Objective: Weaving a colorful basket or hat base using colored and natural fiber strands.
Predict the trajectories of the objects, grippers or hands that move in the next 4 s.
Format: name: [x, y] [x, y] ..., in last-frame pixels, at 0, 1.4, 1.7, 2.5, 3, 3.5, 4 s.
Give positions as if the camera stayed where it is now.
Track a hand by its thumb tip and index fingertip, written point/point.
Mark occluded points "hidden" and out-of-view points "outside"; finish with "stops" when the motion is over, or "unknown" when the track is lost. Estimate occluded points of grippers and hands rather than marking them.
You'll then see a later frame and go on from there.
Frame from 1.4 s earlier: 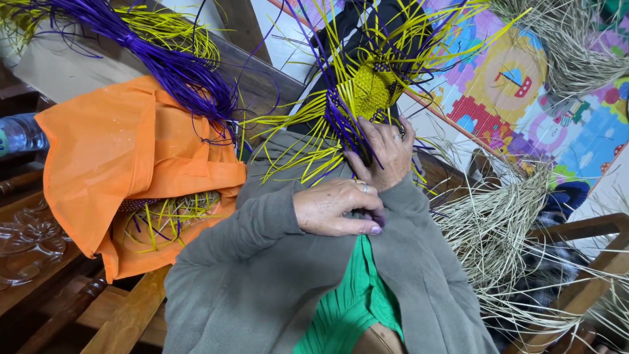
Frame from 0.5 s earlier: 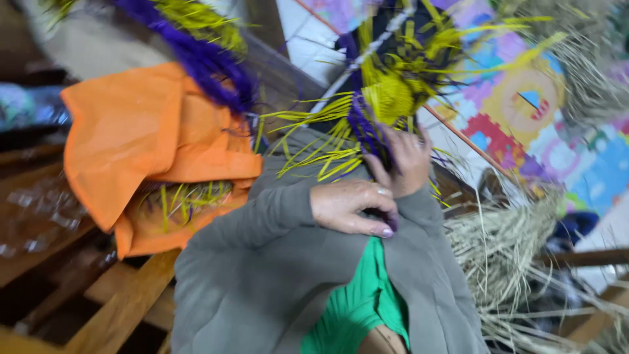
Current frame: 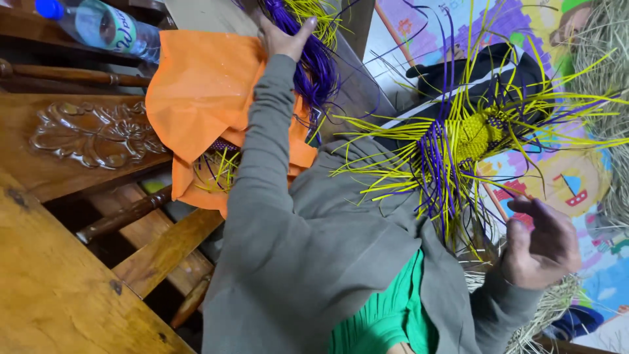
tied bundle of purple fiber strands: [295, 34] [294, 52] [309, 56] [310, 53] [310, 51] stops
left hand: [308, 20]/[266, 7] [303, 59]/[298, 26] [306, 51]/[309, 17] [301, 44]/[308, 14] [300, 42]/[304, 11] [308, 44]/[304, 12] [310, 50]/[307, 27]
right hand: [516, 218]/[536, 205] [397, 131]/[389, 122] [395, 144]/[389, 131] [374, 150]/[376, 142] [384, 140]/[402, 136] [377, 140]/[391, 132] [381, 137]/[391, 124]

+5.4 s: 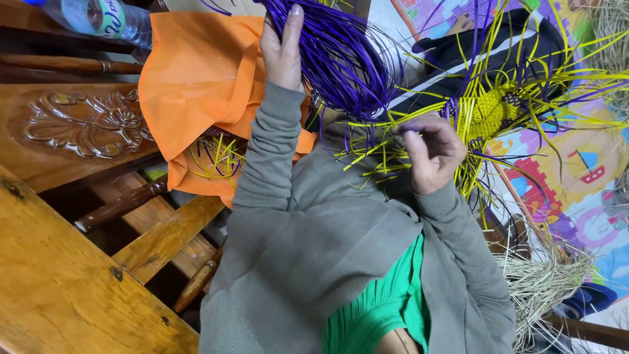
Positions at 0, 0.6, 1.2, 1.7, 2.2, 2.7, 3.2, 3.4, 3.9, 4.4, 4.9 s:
tied bundle of purple fiber strands: [314, 29] [307, 26] [313, 24] [331, 26] [334, 29] [338, 30] [334, 38] [337, 38] [358, 27] [364, 28] [364, 30]
left hand: [296, 12]/outside [292, 10]/outside [304, 9]/outside [325, 25]/[314, 2] [339, 34]/outside [341, 34]/outside [317, 30]/[319, 1] [313, 31]/[323, 4] [367, 63]/[333, 3] [363, 60]/outside unknown
right hand: [407, 133]/[408, 129] [378, 142]/[373, 131] [388, 129]/[389, 115] [401, 123]/[403, 114] [393, 124]/[396, 111] [386, 128]/[390, 122] [411, 130]/[428, 120] [390, 137]/[399, 113] [370, 158]/[369, 144] [389, 136]/[400, 126] [390, 134]/[397, 122]

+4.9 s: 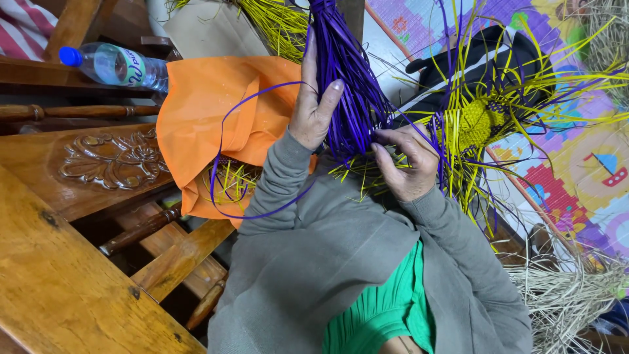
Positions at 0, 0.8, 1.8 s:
right hand: [375, 145]/[380, 134] [371, 159]/[373, 147] [368, 164]/[369, 157]

